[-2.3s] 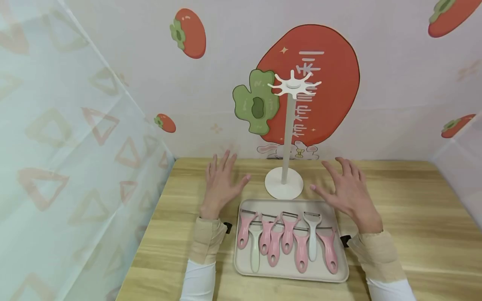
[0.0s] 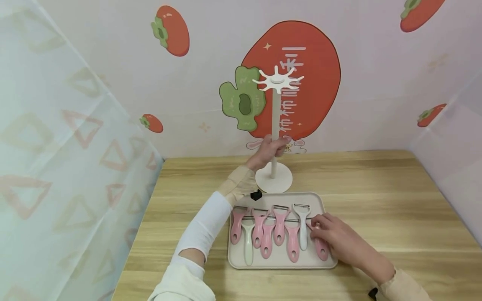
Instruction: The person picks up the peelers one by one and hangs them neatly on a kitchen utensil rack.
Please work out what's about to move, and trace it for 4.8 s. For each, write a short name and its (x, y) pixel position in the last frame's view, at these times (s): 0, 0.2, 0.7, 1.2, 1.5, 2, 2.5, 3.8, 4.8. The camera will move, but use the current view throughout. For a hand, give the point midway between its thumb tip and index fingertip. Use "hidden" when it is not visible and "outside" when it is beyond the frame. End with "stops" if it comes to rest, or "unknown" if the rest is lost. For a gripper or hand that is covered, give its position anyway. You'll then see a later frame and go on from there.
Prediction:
pink peeler: (320, 242) (318, 243) (319, 241) (314, 218) (318, 199) (313, 176) (316, 136) (306, 86) (289, 92)
right hand: (313, 238) (310, 238) (315, 238) (317, 220) (318, 204) (310, 179) (316, 140) (306, 87) (291, 88)

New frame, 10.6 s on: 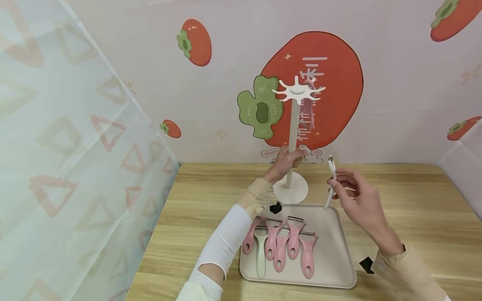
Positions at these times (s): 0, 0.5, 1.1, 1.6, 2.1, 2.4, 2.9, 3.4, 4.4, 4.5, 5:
white peeler: (333, 181) (341, 154) (341, 128) (335, 113) (328, 111) (327, 111) (323, 112) (321, 113) (315, 112) stops
right hand: (330, 180) (340, 150) (341, 122) (337, 105) (328, 103) (326, 103) (324, 104) (320, 106) (324, 128) (325, 134) (319, 177)

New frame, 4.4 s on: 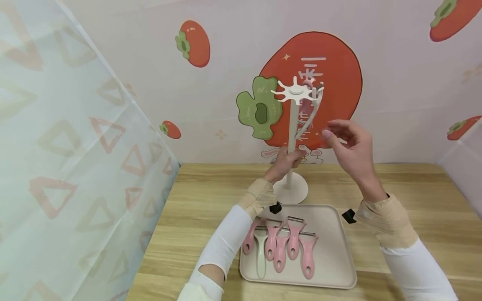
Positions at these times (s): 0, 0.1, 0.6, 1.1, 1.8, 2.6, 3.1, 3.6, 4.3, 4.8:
pink peeler: (307, 253) (307, 253) (307, 253) (307, 253) (307, 256) (314, 254) (312, 241) (316, 227) (323, 196) (323, 173)
right hand: (323, 128) (324, 134) (319, 178) (306, 226) (303, 255) (312, 251) (312, 243) (315, 232) (322, 201) (321, 179)

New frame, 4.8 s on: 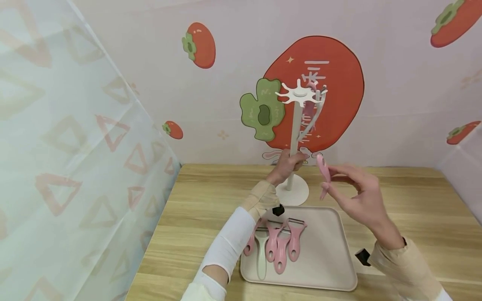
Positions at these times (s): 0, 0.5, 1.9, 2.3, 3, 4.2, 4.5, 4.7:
pink peeler: (325, 174) (326, 152) (322, 122) (319, 122) (317, 123) (312, 119) stops
right hand: (323, 180) (325, 155) (321, 120) (317, 121) (316, 122) (317, 132) (317, 143) (313, 158)

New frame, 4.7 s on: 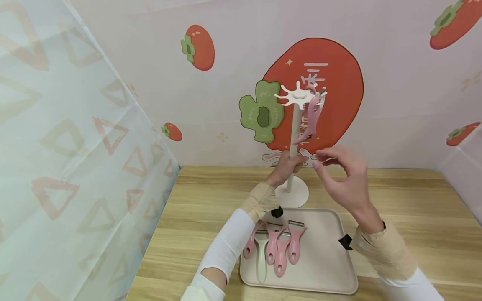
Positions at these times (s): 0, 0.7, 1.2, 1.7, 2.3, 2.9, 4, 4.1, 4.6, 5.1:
pink peeler: (294, 242) (294, 242) (295, 242) (295, 244) (299, 249) (300, 243) (307, 194) (307, 189) (308, 162) (306, 139)
right hand: (313, 160) (300, 205) (291, 242) (291, 245) (293, 247) (298, 239) (304, 197) (304, 192) (307, 163) (305, 139)

